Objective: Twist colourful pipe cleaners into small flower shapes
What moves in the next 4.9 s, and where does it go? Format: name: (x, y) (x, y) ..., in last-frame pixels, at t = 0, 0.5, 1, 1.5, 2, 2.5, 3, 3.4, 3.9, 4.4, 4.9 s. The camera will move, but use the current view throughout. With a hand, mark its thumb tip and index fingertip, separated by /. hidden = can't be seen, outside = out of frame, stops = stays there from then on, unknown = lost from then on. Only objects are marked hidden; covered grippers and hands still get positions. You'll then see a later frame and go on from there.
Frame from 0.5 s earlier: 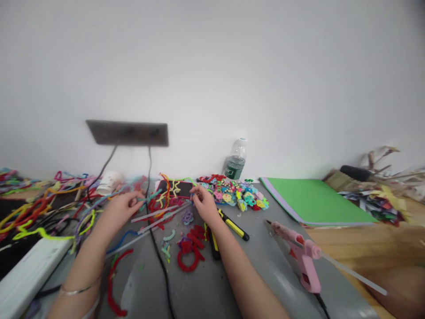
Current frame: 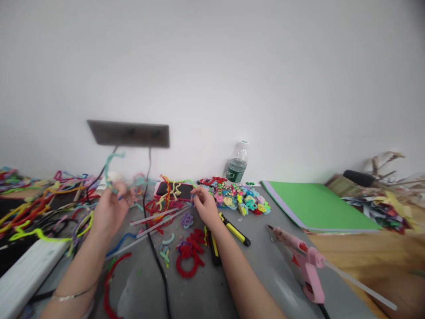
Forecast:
light teal pipe cleaner: (108, 170) (178, 223) (176, 211) (179, 199) (183, 199) (184, 206) (183, 202) (184, 201) (184, 200) (190, 194) (193, 192)
left hand: (120, 182)/(116, 197) (171, 210)/(177, 199) (172, 211)/(180, 207) (171, 209)/(174, 204) (169, 208)/(173, 204) (171, 209)/(174, 208) (174, 212)/(174, 214) (175, 215)/(172, 216) (173, 212)/(174, 208) (170, 209)/(171, 212) (167, 207)/(172, 202)
right hand: (193, 197)/(191, 194) (183, 207)/(174, 205) (183, 203)/(179, 200) (197, 188)/(189, 194) (202, 185)/(194, 187) (179, 206)/(181, 209) (178, 209)/(178, 207) (178, 208)/(180, 209) (181, 205)/(182, 205) (190, 195)/(191, 195) (199, 190)/(200, 189)

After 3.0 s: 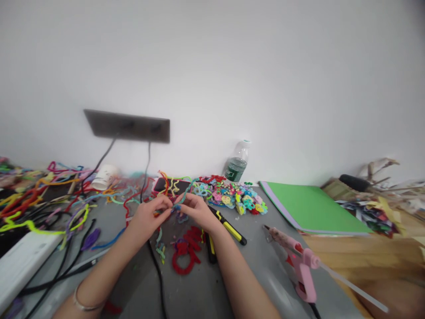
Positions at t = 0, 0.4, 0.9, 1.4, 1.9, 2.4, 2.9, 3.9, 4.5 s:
light teal pipe cleaner: (181, 198) (182, 198) (183, 197) (188, 191) (192, 189) (192, 188) (190, 188) (161, 201) (170, 204)
left hand: (171, 209)/(171, 210) (173, 211)/(170, 212) (171, 208)/(172, 205) (168, 205)/(168, 208) (165, 203)/(170, 199) (162, 200)/(163, 199) (161, 199)/(161, 195) (139, 182)/(137, 182) (165, 194)/(165, 200)
right hand: (176, 206)/(176, 204) (176, 205)/(178, 206) (179, 201)/(180, 202) (189, 192)/(190, 192) (198, 187)/(199, 186) (203, 184)/(206, 183) (204, 183)/(205, 183) (196, 186)/(197, 190) (203, 218)/(203, 214)

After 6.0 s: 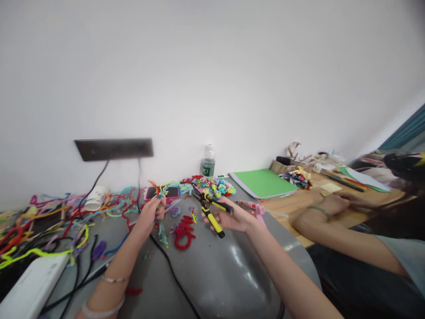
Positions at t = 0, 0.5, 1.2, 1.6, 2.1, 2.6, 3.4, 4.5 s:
light teal pipe cleaner: (167, 189) (168, 188) (171, 190) (164, 186) (178, 198) (179, 201) stops
yellow and black pliers: (208, 206) (213, 211) (205, 221) (203, 222) (205, 218) (207, 219) (215, 212) (212, 238)
left hand: (165, 197)/(164, 206) (166, 198)/(166, 208) (168, 198)/(169, 205) (163, 194)/(161, 203) (174, 204)/(176, 211) (179, 209)/(179, 217) (178, 211)/(179, 219) (179, 210)/(182, 209)
right hand: (216, 200)/(208, 209) (213, 223)/(203, 200) (204, 235)/(195, 211) (203, 237)/(193, 213) (203, 229)/(193, 209) (206, 232)/(194, 211) (213, 222)/(204, 206) (217, 254)/(196, 221)

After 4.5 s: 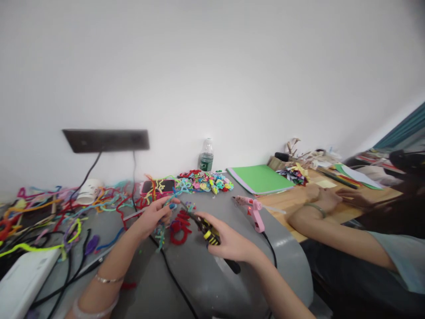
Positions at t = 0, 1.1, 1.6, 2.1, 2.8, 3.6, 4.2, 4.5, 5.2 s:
light teal pipe cleaner: (175, 197) (159, 217) (152, 214) (155, 190) (151, 189) (160, 195) (157, 195) (155, 194) (157, 190)
yellow and black pliers: (209, 233) (204, 245) (223, 213) (224, 216) (208, 219) (211, 216) (211, 215) (210, 216) (208, 213)
left hand: (175, 205)/(178, 204) (165, 200)/(163, 203) (156, 191)/(160, 194) (159, 192)/(157, 188) (150, 187)/(149, 186) (160, 194)/(157, 193) (166, 201)/(163, 200) (163, 198)/(159, 196) (162, 193)/(159, 191)
right hand: (213, 250)/(193, 216) (211, 263)/(187, 231) (222, 223)/(212, 210) (219, 223)/(214, 219) (205, 228)/(203, 226) (208, 224)/(206, 224) (209, 224)/(207, 224) (206, 226)/(206, 226) (204, 221)/(204, 223)

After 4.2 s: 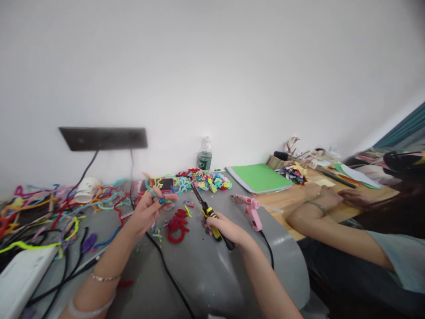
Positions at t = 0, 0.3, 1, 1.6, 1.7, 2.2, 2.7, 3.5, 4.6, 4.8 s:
light teal pipe cleaner: (154, 193) (152, 193) (154, 188) (127, 183) (122, 183) (130, 183) (152, 194) (153, 194) (158, 195) (154, 193)
yellow and black pliers: (209, 214) (207, 214) (205, 211) (198, 217) (201, 216) (208, 211) (206, 214) (206, 215) (207, 214) (210, 213)
left hand: (163, 199)/(160, 199) (160, 196)/(156, 195) (159, 191)/(156, 190) (133, 185)/(131, 187) (128, 185)/(124, 186) (125, 186)/(123, 186) (159, 194)/(159, 194) (161, 196)/(161, 196) (167, 198)/(168, 199) (163, 196)/(163, 196)
right hand: (206, 222)/(204, 223) (203, 225)/(203, 224) (201, 220)/(201, 221) (196, 226)/(196, 225) (198, 225)/(197, 224) (203, 219)/(203, 220) (202, 223)/(203, 225) (203, 224)/(202, 224) (202, 221)/(204, 223) (202, 219)/(205, 221)

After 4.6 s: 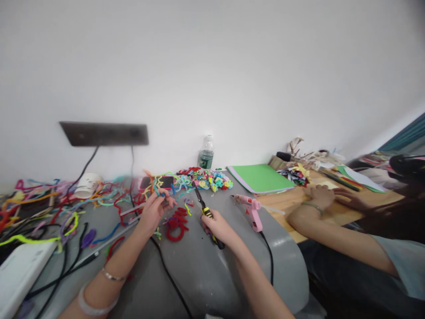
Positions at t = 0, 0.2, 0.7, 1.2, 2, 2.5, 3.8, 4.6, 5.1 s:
light teal pipe cleaner: (158, 192) (154, 190) (153, 190) (155, 189) (168, 202) (156, 203) (155, 201) (160, 207) hidden
yellow and black pliers: (207, 214) (210, 212) (211, 213) (205, 218) (204, 226) (206, 220) (206, 220) (202, 228) (200, 231)
left hand: (168, 195)/(168, 197) (163, 194)/(163, 193) (161, 193)/(161, 192) (160, 192)/(161, 193) (179, 207)/(182, 206) (155, 186)/(156, 185) (148, 182)/(152, 186) (151, 183)/(153, 190) (145, 181)/(148, 188)
right hand: (202, 220)/(204, 222) (203, 218)/(205, 220) (206, 218)/(204, 219) (202, 229)/(199, 227) (207, 241)/(197, 235) (208, 233)/(199, 229) (205, 232)/(197, 229) (201, 239)/(195, 234) (201, 243)/(194, 238)

